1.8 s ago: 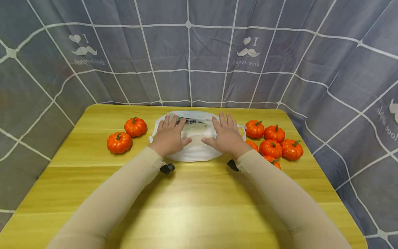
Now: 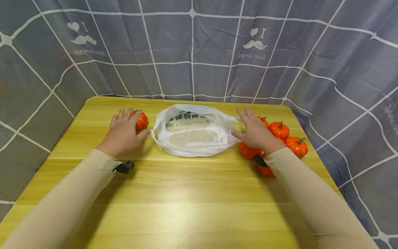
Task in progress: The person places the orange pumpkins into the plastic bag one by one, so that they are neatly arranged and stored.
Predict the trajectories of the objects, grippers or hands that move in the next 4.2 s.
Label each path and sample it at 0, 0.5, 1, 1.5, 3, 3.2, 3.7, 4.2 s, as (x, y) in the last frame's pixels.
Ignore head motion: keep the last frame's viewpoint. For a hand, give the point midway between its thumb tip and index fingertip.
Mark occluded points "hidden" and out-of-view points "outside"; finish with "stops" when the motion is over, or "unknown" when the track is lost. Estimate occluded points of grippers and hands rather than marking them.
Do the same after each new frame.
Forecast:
small orange pumpkin: (120, 136) (120, 136) (121, 135) (120, 131) (179, 120) (179, 120) (180, 124) (180, 124)
left hand: (144, 120) (119, 127) (119, 132) (119, 128) (178, 118) (179, 119) (180, 122) (180, 122)

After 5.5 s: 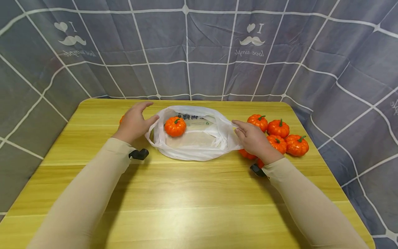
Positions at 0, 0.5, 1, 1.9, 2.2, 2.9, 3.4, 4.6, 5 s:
small orange pumpkin: hidden (134, 122) (134, 122) (133, 122) (133, 122) (133, 122) (132, 117) (194, 120) (200, 125)
left hand: (154, 110) (133, 112) (132, 119) (132, 119) unknown

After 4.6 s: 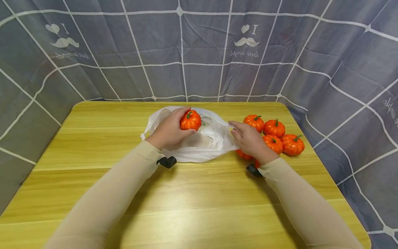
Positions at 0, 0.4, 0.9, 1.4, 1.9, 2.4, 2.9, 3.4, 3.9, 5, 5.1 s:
left hand: (191, 119) (196, 125) (195, 125) (192, 125) (189, 123) (188, 123) (186, 123) (179, 119) (154, 116) (146, 120) (146, 120)

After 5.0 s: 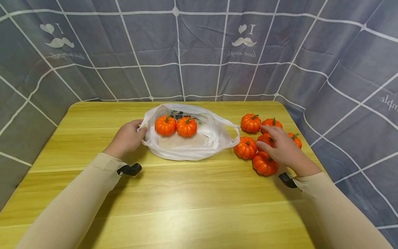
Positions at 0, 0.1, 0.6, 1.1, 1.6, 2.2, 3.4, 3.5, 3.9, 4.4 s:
small orange pumpkin: (265, 163) (265, 163) (265, 163) (263, 165) (263, 165) (265, 155) (206, 129) stops
left hand: (144, 124) (144, 123) (143, 121) (144, 117) (144, 115) (144, 115) stops
right hand: (257, 135) (258, 140) (260, 158) (258, 164) (257, 166) (259, 156) (199, 129) stops

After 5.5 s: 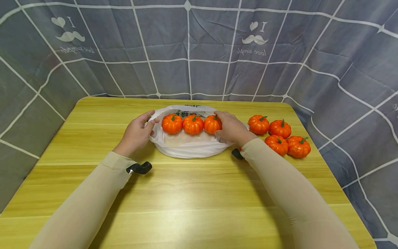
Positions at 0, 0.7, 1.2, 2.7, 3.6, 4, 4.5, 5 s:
right hand: (212, 123) (214, 122) (213, 121) (248, 135) (244, 147) stops

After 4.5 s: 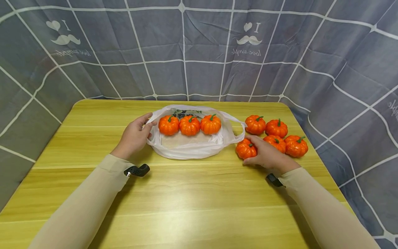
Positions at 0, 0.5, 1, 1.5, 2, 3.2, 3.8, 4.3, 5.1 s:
small orange pumpkin: (246, 149) (246, 149) (244, 144) (214, 124) (178, 128) (173, 142) (171, 142) stops
right hand: (240, 148) (239, 148) (238, 143) (208, 124) (173, 128) (169, 142) stops

